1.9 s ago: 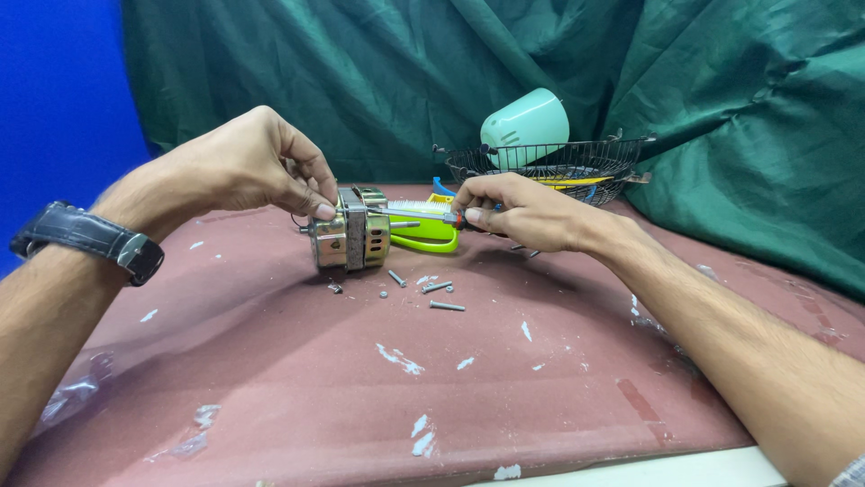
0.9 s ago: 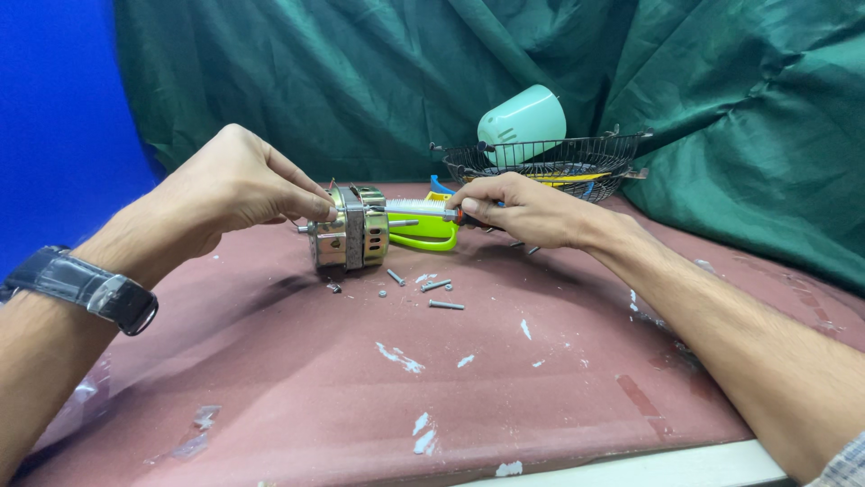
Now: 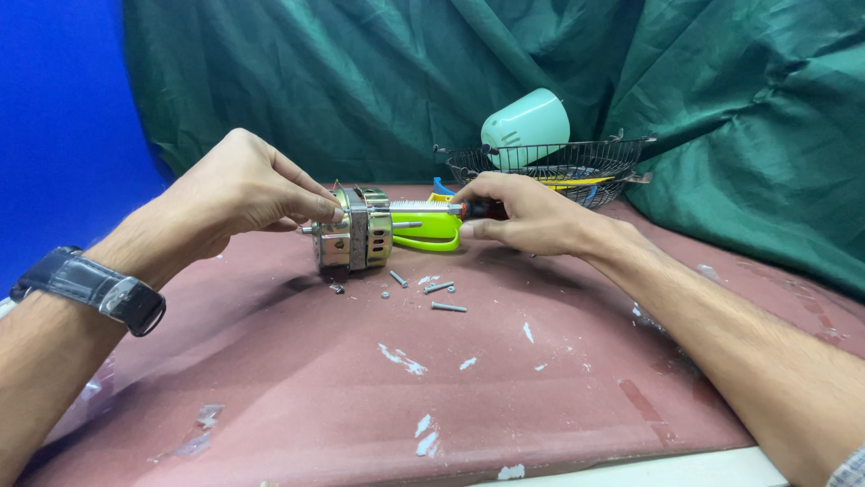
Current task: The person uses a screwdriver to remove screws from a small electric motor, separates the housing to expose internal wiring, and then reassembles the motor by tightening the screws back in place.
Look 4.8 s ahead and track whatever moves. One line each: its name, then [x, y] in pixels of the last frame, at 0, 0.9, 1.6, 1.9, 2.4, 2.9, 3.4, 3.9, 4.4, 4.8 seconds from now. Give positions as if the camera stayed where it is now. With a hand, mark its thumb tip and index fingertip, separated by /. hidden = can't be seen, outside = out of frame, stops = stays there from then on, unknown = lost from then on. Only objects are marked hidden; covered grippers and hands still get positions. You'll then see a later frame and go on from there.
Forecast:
left hand: [331, 211]/[324, 205] [339, 205]/[326, 203] [337, 215]/[323, 216] [335, 215]/[325, 216] [340, 219]/[327, 220] [339, 219]/[329, 223] [338, 217]/[328, 218] stops
right hand: [468, 234]/[457, 203] [465, 232]/[469, 206] [465, 241]/[465, 201] [462, 222]/[450, 208] [466, 227]/[455, 215] [467, 230]/[454, 215] [461, 222]/[449, 207] [469, 230]/[459, 209] [473, 236]/[473, 212] [467, 252]/[469, 212]

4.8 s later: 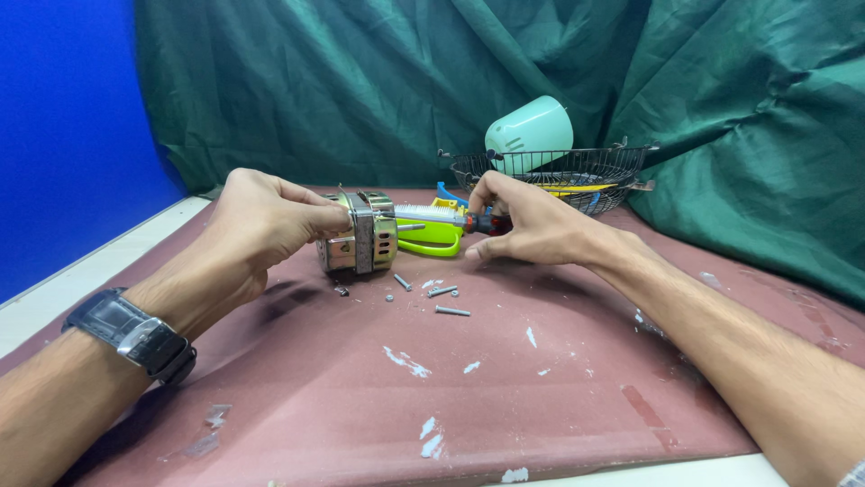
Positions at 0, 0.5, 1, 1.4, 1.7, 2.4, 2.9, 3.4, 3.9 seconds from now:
right hand: [469, 257]/[471, 216] [469, 232]/[461, 222] [466, 234]/[459, 222] [473, 236]/[467, 216] [473, 259]/[477, 216] [476, 231]/[465, 221] [476, 231]/[466, 226] [478, 258]/[482, 223] [476, 246]/[478, 225]

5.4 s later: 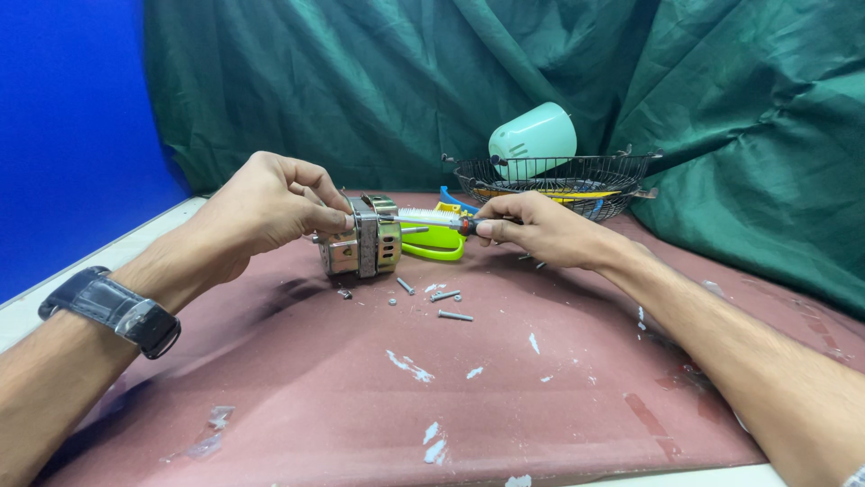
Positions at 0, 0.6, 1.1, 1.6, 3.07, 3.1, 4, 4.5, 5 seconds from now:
right hand: [476, 233]/[472, 236] [479, 249]/[485, 223] [475, 242]/[476, 221] [481, 234]/[477, 224] [477, 237]/[470, 234] [476, 236]/[468, 234] [477, 258]/[477, 225] [479, 243]/[475, 228] [478, 237]/[472, 237]

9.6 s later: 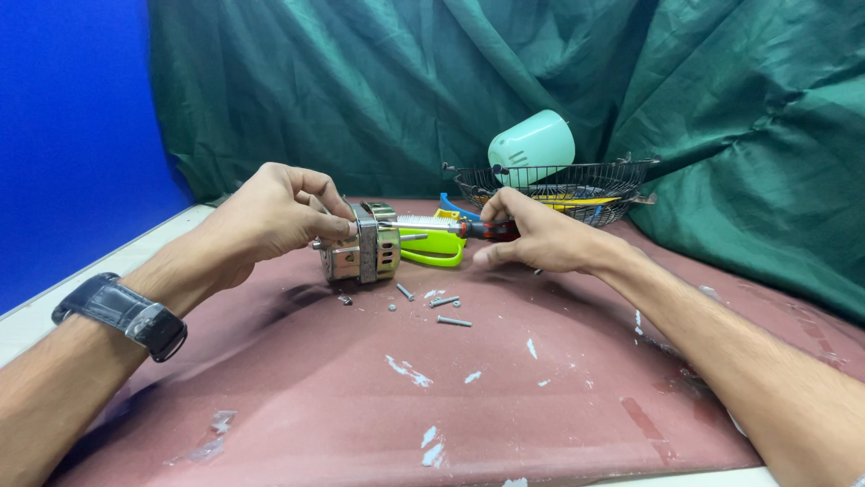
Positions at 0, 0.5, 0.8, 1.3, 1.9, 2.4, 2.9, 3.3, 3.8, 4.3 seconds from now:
right hand: [479, 260]/[486, 223] [480, 242]/[474, 232] [482, 240]/[479, 235] [481, 243]/[474, 236] [479, 247]/[474, 243] [483, 246]/[478, 239] [480, 244]/[475, 239] [479, 244]/[475, 240] [481, 242]/[480, 226] [482, 246]/[485, 229]

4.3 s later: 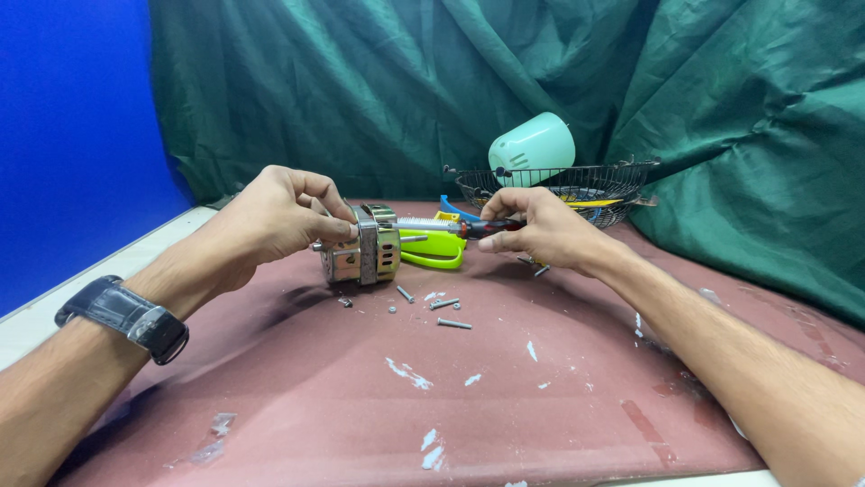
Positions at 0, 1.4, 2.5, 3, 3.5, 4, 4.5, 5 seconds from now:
screwdriver with red and black handle: [464, 230] [464, 230] [463, 195] [377, 181] [393, 182] stops
left hand: [351, 235]/[349, 232] [350, 233]/[347, 231] [343, 268]/[326, 181] [354, 264]/[341, 197] [356, 255]/[352, 198] [352, 258]/[346, 199] [359, 256]/[348, 192] [377, 264]/[346, 171]
right hand: [484, 248]/[487, 231] [480, 247]/[481, 226] [469, 181]/[488, 236] [368, 217]/[379, 230] [372, 221]/[362, 214] [365, 223]/[361, 224] [367, 220]/[367, 233] [372, 214]/[380, 236]

